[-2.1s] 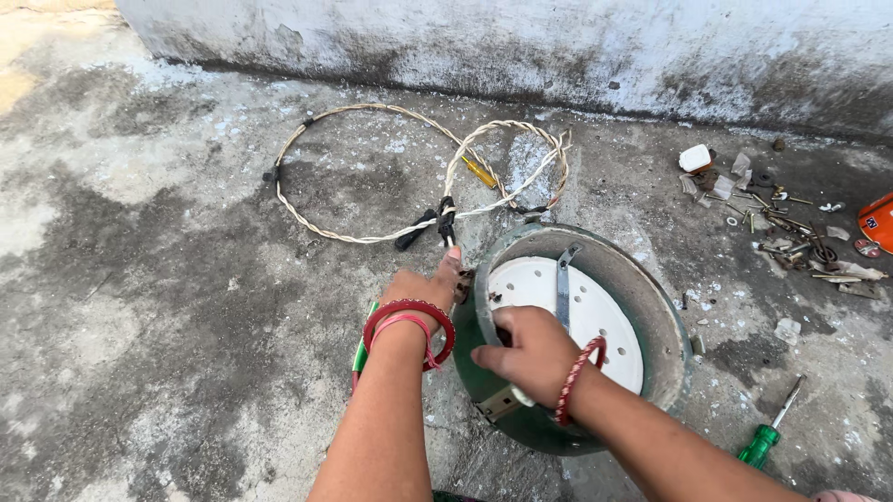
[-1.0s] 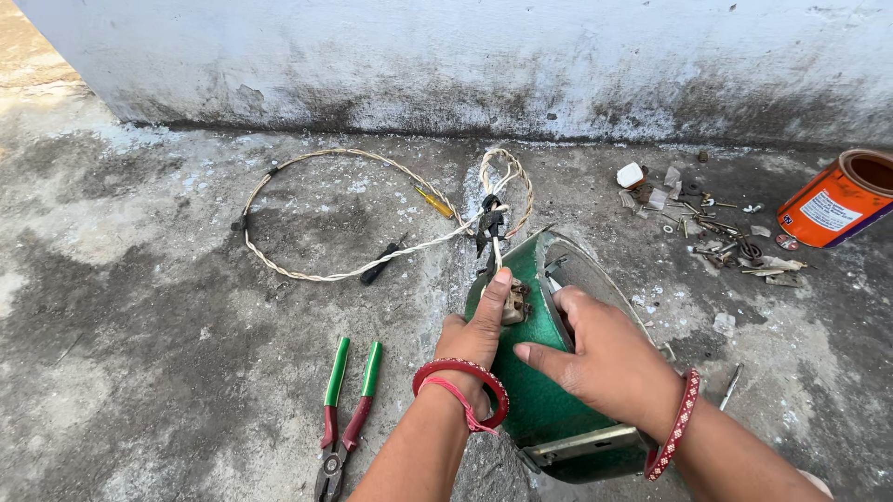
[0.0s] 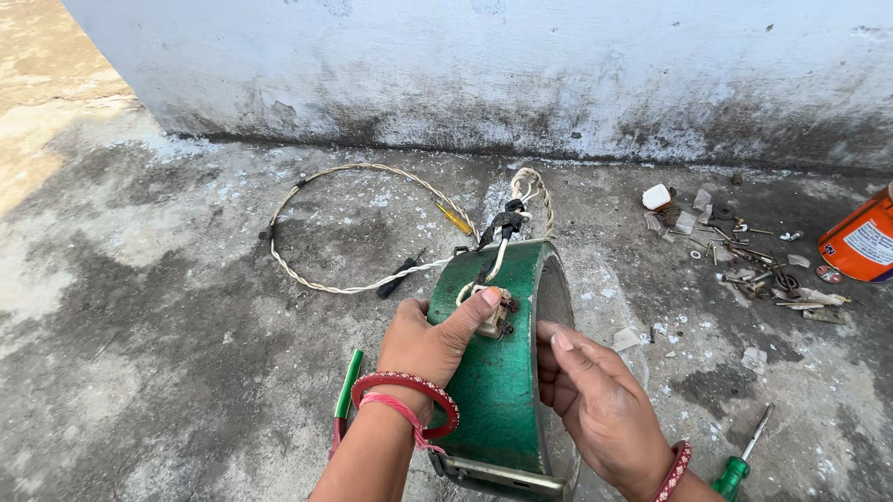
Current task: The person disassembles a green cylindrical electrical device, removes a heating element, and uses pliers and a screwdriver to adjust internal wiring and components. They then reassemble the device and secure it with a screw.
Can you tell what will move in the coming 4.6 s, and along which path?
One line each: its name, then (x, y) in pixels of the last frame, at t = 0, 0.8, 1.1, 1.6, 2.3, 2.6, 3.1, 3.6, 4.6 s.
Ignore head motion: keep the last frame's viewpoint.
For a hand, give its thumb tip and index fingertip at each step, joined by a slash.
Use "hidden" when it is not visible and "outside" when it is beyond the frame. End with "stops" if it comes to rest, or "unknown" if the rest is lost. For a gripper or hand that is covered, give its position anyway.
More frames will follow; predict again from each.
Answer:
green cylindrical electric heater: (502, 365) (478, 371) (491, 382) stops
left hand: (493, 297)/(438, 312) (382, 306)/(404, 319) (385, 323)/(410, 324) (386, 315)/(408, 321) (388, 316)/(411, 318) (388, 313)/(410, 318) (390, 318)/(410, 321) (389, 312)/(411, 316) (384, 317)/(412, 321)
right hand: (555, 339)/(510, 332) (451, 372)/(442, 353) (444, 380)/(440, 367) (447, 378)/(449, 370) stops

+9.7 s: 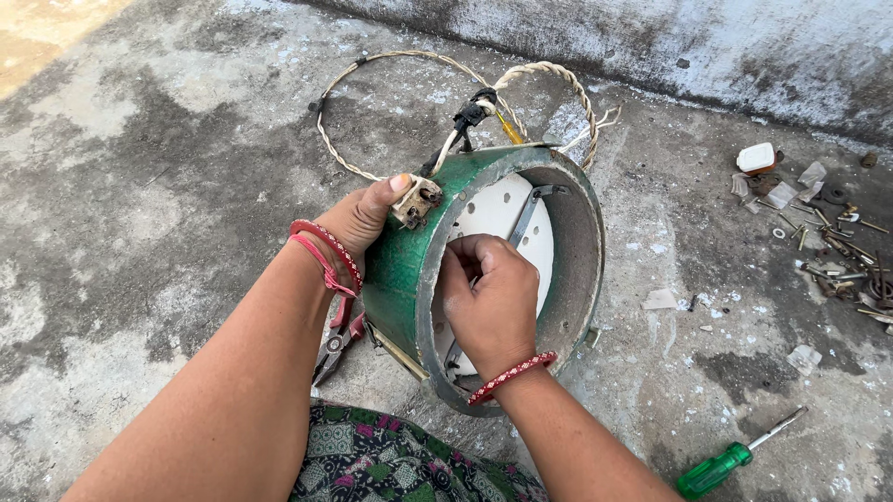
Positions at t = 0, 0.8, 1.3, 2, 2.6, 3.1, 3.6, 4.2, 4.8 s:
green cylindrical electric heater: (483, 276) (484, 276) (484, 276) (485, 275) (483, 276) (482, 279) (473, 276) (504, 271) (595, 302)
left hand: (405, 180)/(430, 204) (407, 176)/(434, 203) (408, 178)/(435, 201) (404, 178)/(434, 207) (405, 177)/(431, 207) (406, 178)/(432, 207) (411, 175)/(436, 201) (485, 182)/(462, 214) (589, 224)/(566, 246)
right hand: (447, 256)/(449, 251) (446, 258)/(450, 246) (444, 259)/(446, 246) (447, 257)/(446, 247) (440, 260)/(448, 243) (453, 253)/(451, 248) (687, 254)/(682, 260) (661, 325)/(663, 334) (632, 272)/(607, 258)

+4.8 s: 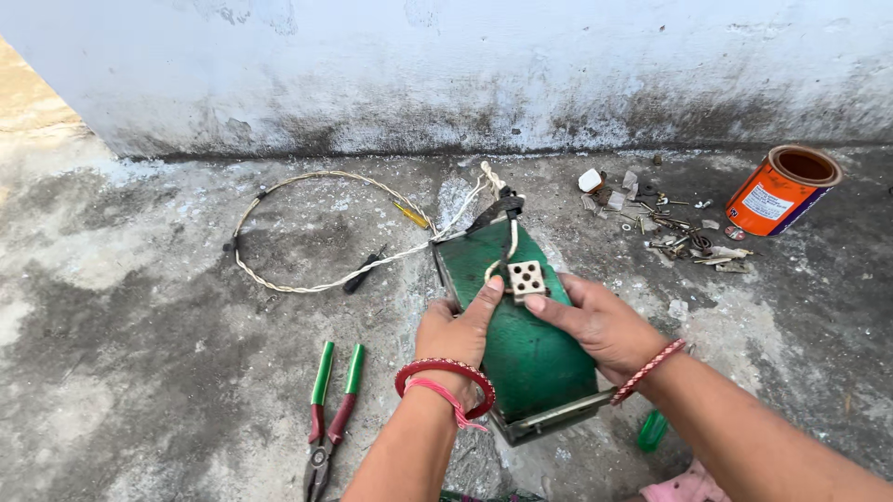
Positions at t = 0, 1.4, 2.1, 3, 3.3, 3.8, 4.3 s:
green cylindrical electric heater: (519, 329) (526, 307) (516, 292) stops
small dark bolt: hidden hidden hidden hidden (464, 276) (459, 282) (461, 309)
left hand: (494, 276)/(486, 294) (482, 296)/(487, 298) (477, 269)/(481, 275) (466, 275)/(468, 276) (457, 273)/(461, 273) (442, 286)/(439, 286) (448, 311)/(453, 302)
right hand: (534, 299)/(516, 294) (539, 261)/(531, 257) (527, 246)/(515, 237) stops

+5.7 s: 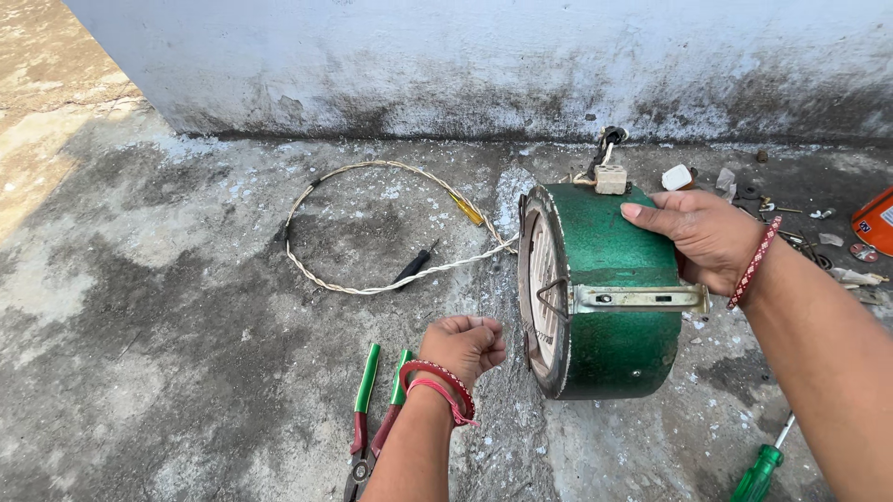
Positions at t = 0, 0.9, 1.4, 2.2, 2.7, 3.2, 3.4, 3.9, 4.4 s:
small dark bolt: hidden (540, 293) (522, 294) (516, 294) (516, 295) (514, 294) stops
left hand: (492, 332)/(496, 328) (535, 306)/(540, 283) (517, 308)/(523, 295) (514, 308)/(520, 297) (523, 309)/(520, 297) (521, 310)/(517, 287) (519, 308)/(517, 287) (519, 303)/(517, 284) (519, 304)/(503, 276)
right hand: (630, 208)/(613, 219) (634, 214)/(616, 224) (550, 286)/(552, 269) (524, 312)/(523, 286) (524, 307)/(528, 288) (518, 305)/(517, 282) (519, 303)/(521, 289) (517, 303)/(529, 288) (521, 303)/(533, 291)

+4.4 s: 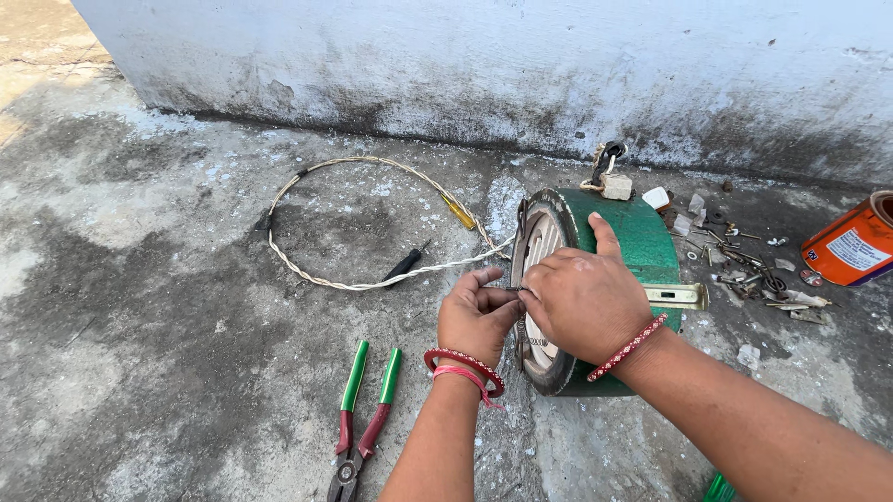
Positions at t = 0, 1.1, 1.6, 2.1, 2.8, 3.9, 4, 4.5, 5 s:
green cylindrical electric heater: (599, 291) (598, 290) (601, 294) (601, 294) (628, 282) (614, 273) stops
small dark bolt: (513, 289) (524, 308) (531, 314) (730, 322) (748, 328) (744, 328) (733, 334) (714, 339) (708, 332)
left hand: (519, 304)/(503, 275) (516, 311)/(522, 303) (500, 303)/(509, 300) (520, 280)/(517, 268) (680, 331)/(651, 259) (751, 339)/(751, 330) (742, 346)/(742, 336) (697, 330)/(707, 335) (693, 325)/(701, 337)
right hand: (527, 301)/(537, 290) (532, 319)/(537, 306) (549, 322)/(548, 314) (744, 336)/(743, 335) (766, 349)/(763, 346) (734, 338)/(727, 329) (699, 358)/(688, 346) (647, 372)/(643, 372) (686, 296)/(682, 292)

